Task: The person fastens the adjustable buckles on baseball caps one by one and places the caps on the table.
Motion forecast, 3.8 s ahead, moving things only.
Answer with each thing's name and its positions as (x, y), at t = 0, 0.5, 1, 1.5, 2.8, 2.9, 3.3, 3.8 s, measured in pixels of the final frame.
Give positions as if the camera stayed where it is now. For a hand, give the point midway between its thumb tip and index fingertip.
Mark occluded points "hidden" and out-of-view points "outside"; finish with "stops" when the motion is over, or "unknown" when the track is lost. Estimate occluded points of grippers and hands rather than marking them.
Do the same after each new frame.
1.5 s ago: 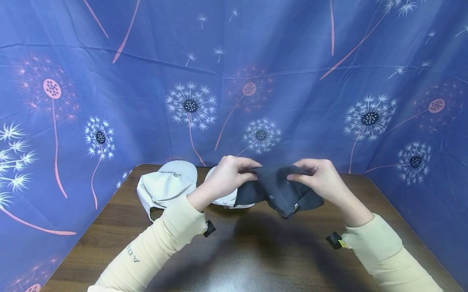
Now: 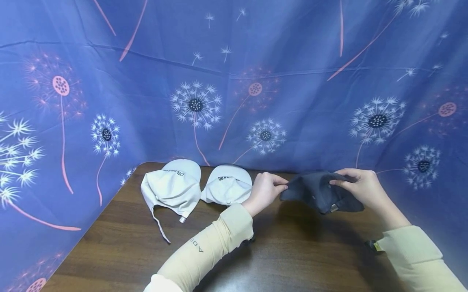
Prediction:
black baseball cap: (322, 192) (322, 200) (321, 201) (323, 200) (331, 201) stops
left hand: (295, 185) (300, 193) (312, 201) (317, 206) (292, 196) (286, 194) (263, 189) (242, 193)
right hand: (338, 181) (343, 192) (348, 198) (346, 200) (312, 189) (307, 188) (286, 184) (267, 185)

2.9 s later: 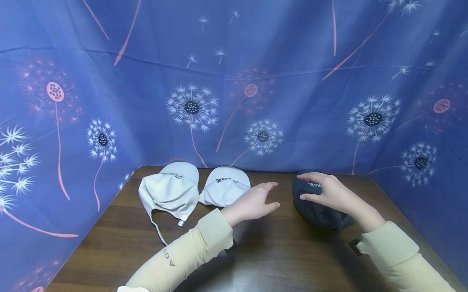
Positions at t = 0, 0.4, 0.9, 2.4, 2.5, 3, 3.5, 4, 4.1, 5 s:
white baseball cap: (225, 188) (225, 188) (225, 188) (237, 189) (237, 189) (240, 189) (241, 189) (244, 188) (245, 188) (258, 200)
left hand: (284, 194) (261, 190) (239, 195) (222, 199) (222, 197) (227, 187) (229, 180) (230, 177) (230, 177) (237, 184)
right hand: (304, 188) (283, 185) (264, 186) (249, 203) (250, 201) (254, 192) (256, 187) (263, 187) (264, 186) (276, 187)

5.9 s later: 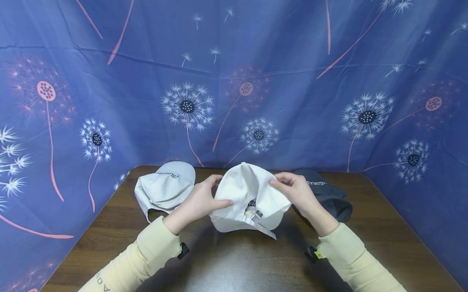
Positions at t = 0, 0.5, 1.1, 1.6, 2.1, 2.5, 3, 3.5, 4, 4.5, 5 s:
white baseball cap: (248, 197) (248, 198) (247, 197) (244, 195) (244, 195) (245, 195) (245, 196) (246, 195) (248, 196) (243, 204) (238, 206)
left hand: (232, 190) (231, 193) (230, 191) (228, 188) (230, 188) (229, 189) (230, 190) (230, 184) (252, 189) (261, 195) (262, 186)
right hand: (274, 182) (278, 182) (282, 191) (273, 209) (273, 211) (275, 210) (276, 203) (277, 194) (277, 191) (278, 192) (280, 196)

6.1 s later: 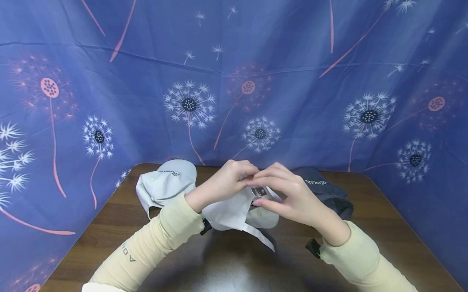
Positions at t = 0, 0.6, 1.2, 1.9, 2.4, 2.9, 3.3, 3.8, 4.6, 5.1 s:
white baseball cap: (239, 206) (239, 206) (239, 207) (241, 206) (254, 200) (252, 192) (251, 194) stops
left hand: (263, 182) (263, 183) (265, 185) (268, 188) (260, 186) (261, 220) (264, 239) (255, 245) (261, 242) (254, 240)
right hand: (256, 195) (258, 198) (265, 200) (272, 195) (275, 192) (275, 189) (277, 183) (280, 178) stops

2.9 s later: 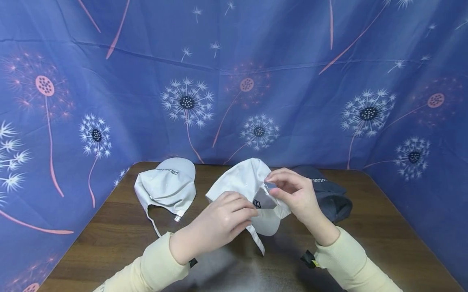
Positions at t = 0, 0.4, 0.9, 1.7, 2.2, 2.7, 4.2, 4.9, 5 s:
white baseball cap: (250, 191) (250, 193) (250, 194) (249, 194) (249, 195) (252, 198) stops
left hand: (260, 219) (262, 238) (253, 243) (260, 240) (253, 239) (247, 230) (245, 176) (245, 165) (246, 165)
right hand: (273, 188) (275, 182) (278, 176) stops

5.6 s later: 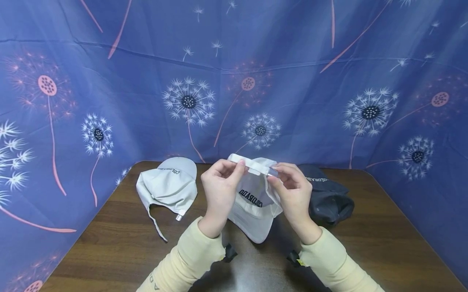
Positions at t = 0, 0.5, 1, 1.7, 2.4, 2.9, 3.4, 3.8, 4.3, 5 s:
left hand: (248, 165) (249, 166) (252, 168) (261, 173) (264, 176) (262, 174) (266, 175) (265, 176) stops
right hand: (275, 174) (272, 174) (272, 175) (270, 175) (271, 174) (271, 174) (269, 176) stops

